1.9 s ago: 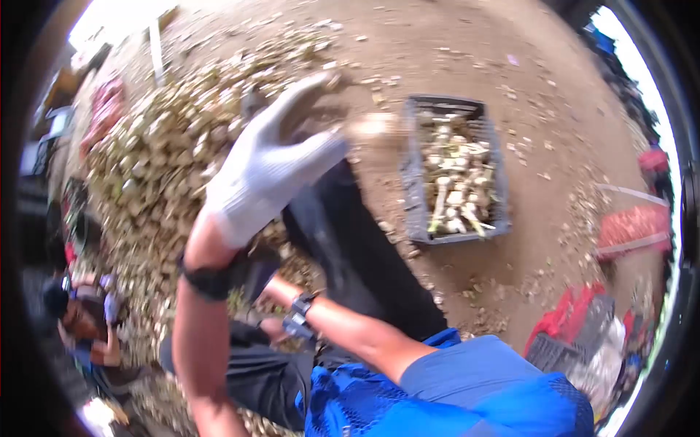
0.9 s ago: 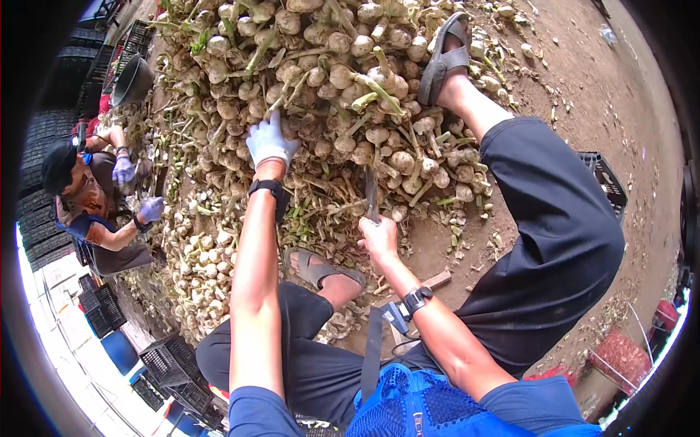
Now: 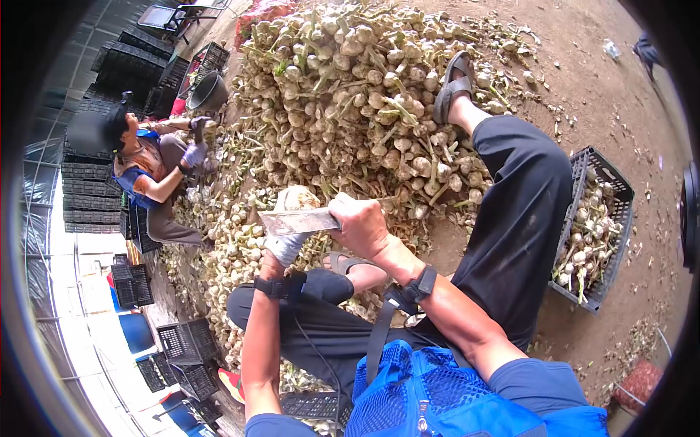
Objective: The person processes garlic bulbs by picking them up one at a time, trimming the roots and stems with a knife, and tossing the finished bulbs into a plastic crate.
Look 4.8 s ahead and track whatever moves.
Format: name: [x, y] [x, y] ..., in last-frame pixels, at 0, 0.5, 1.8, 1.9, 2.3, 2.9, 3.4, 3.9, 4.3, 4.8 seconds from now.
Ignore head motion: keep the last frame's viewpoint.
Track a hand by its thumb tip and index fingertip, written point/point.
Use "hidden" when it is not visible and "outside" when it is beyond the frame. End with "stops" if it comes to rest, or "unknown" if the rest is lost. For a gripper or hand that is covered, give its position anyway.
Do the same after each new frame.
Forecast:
broad-bladed knife: [304, 222] [332, 184] [380, 202] [385, 195] [384, 197] [388, 194] [365, 170] [289, 214] [313, 212] [360, 167]
garlic bulb: [296, 201] [313, 216] [180, 253] [160, 272] hidden hidden hidden hidden hidden hidden
garlic bulb: hidden hidden hidden hidden hidden [316, 182] [263, 154] [278, 192] [301, 194] [308, 198]
left hand: [321, 220]/[307, 199] [331, 226]/[321, 205] [170, 266]/[181, 236] [154, 283]/[163, 254] [288, 197]/[283, 193] [321, 184]/[307, 176] [275, 164]/[271, 149] [300, 220]/[289, 197] [324, 222]/[319, 205] [333, 214]/[317, 188]
right hand: [327, 220]/[336, 215] [360, 201]/[365, 204] [377, 225]/[379, 229] [380, 219]/[382, 223] [380, 219]/[382, 224] [383, 214]/[385, 220] [363, 194]/[367, 202] [316, 218]/[324, 207] [329, 209]/[338, 203] [362, 190]/[366, 198]

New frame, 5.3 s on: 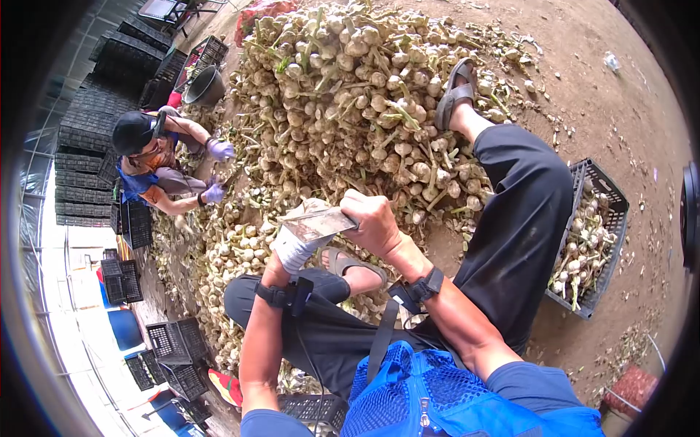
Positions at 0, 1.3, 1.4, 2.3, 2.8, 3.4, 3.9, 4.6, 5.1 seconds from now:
broad-bladed knife: [323, 225] [331, 214] [340, 225] [382, 206] [379, 196] [320, 171] [304, 221] [378, 167] [368, 165]
garlic bulb: [312, 210] [276, 218] [267, 219] hidden hidden hidden hidden hidden hidden
garlic bulb: hidden hidden hidden [285, 184] [300, 193] [287, 207] [301, 200] [310, 213] [317, 207]
left hand: [332, 230]/[336, 216] [297, 214]/[293, 206] [289, 212]/[287, 205] [293, 205]/[280, 198] [294, 200]/[295, 200] [290, 233]/[290, 187] [323, 224]/[319, 200] [330, 226]/[316, 199] [340, 224]/[318, 184]
right hand: [339, 222]/[347, 213] [338, 234]/[343, 235] [349, 246]/[352, 247] [379, 225]/[385, 233] [374, 215]/[377, 224] [298, 198]/[300, 209] [329, 223]/[340, 212] [383, 185]/[386, 194] [342, 192]/[342, 200]

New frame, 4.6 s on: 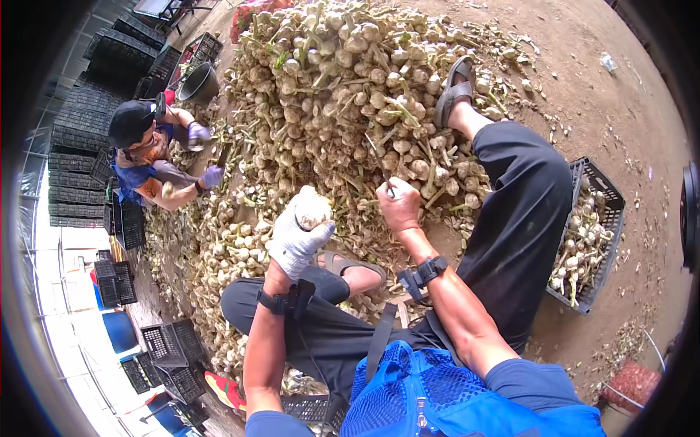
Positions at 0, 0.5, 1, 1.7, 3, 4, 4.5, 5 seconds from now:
broad-bladed knife: [380, 164] [373, 161] [336, 179] [381, 189] [313, 190] [322, 227] [357, 168] [370, 146]
garlic bulb: [313, 211] [321, 204] [308, 194] hidden hidden hidden hidden hidden
garlic bulb: hidden hidden hidden hidden [259, 189] [311, 205] [299, 195] [309, 200]
left hand: [333, 224]/[318, 196] [344, 221]/[321, 180] [315, 195]/[294, 175] [177, 253]/[163, 247] [262, 206]/[264, 183] [331, 225]/[323, 210] [325, 218]/[307, 182] [319, 209]/[312, 184]
right hand: [384, 183]/[387, 191] [345, 189]/[345, 197] [345, 200]/[351, 202] [379, 211]/[382, 218] [326, 202]/[333, 205] [346, 212]/[350, 208] [345, 197]/[345, 210] [348, 185]/[348, 190]

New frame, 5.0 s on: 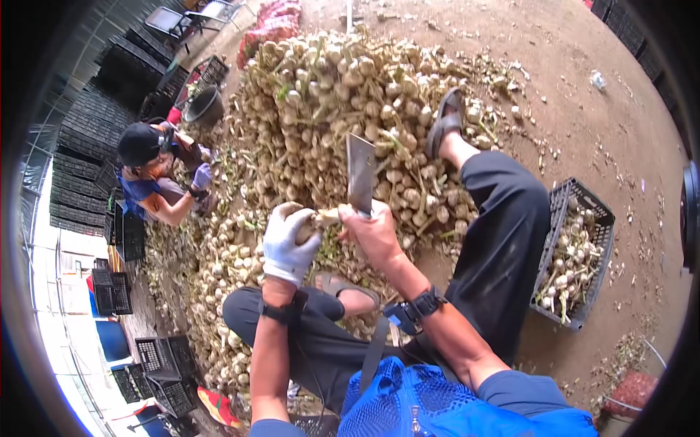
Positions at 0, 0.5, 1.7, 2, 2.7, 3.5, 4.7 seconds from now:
broad-bladed knife: [360, 177] [355, 239] [378, 229] [364, 221] [288, 248] [340, 200] [356, 224]
garlic bulb: [305, 224] [284, 235] hidden hidden hidden hidden hidden
garlic bulb: hidden hidden [295, 229] [278, 228] [282, 226] [297, 224] hidden
left hand: [314, 232]/[308, 210] [296, 232]/[296, 222] [304, 236]/[295, 227] [286, 227]/[281, 223] [301, 255]/[288, 226] [313, 231]/[300, 210] [217, 235]/[215, 228]
right hand: [340, 211]/[340, 216] [360, 253]/[363, 253] [375, 247]/[378, 255] [362, 241]/[364, 248] [307, 254]/[316, 243] [330, 225]/[328, 231] [361, 246]/[366, 249]

